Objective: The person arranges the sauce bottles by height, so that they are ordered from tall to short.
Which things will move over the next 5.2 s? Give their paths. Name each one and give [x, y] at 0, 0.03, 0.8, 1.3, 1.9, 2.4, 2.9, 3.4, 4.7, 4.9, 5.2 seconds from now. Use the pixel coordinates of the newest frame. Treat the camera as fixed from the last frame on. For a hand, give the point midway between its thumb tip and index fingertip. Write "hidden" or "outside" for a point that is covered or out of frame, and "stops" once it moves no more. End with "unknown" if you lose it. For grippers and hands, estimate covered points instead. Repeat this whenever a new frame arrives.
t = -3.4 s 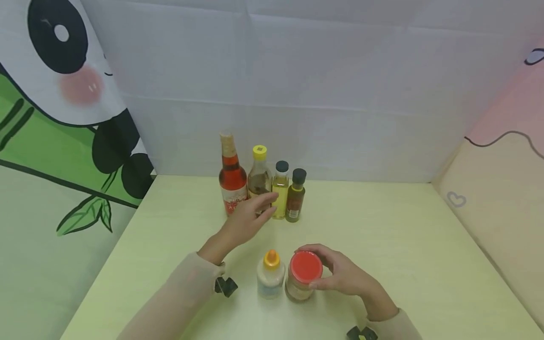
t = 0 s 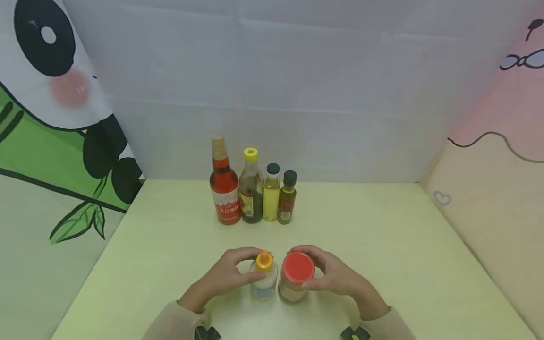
white squeeze bottle with orange cap: [264, 278] [265, 278] [264, 277] [264, 276] [265, 276] [264, 276] [263, 274] [264, 266] [279, 235] [283, 233] [291, 227]
left hand: [261, 265] [261, 265] [261, 264] [260, 263] [260, 262] [261, 262] [259, 258] [258, 249] [274, 219] [278, 216] [287, 212]

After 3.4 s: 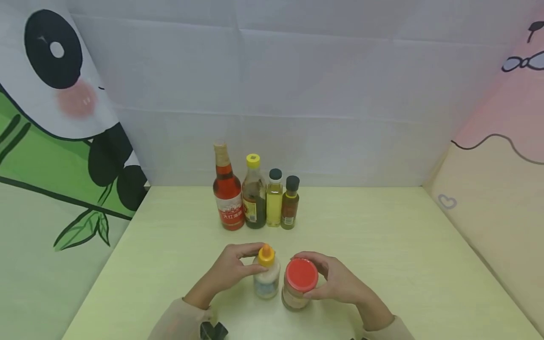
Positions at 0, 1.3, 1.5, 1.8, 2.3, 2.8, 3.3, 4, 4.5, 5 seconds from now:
white squeeze bottle with orange cap: [267, 273] [282, 241] [286, 238] [295, 233] [304, 227] [308, 222] [310, 220] [310, 215] stops
left hand: [261, 255] [277, 225] [282, 221] [290, 217] [301, 211] [307, 206] [310, 204] [308, 200] stops

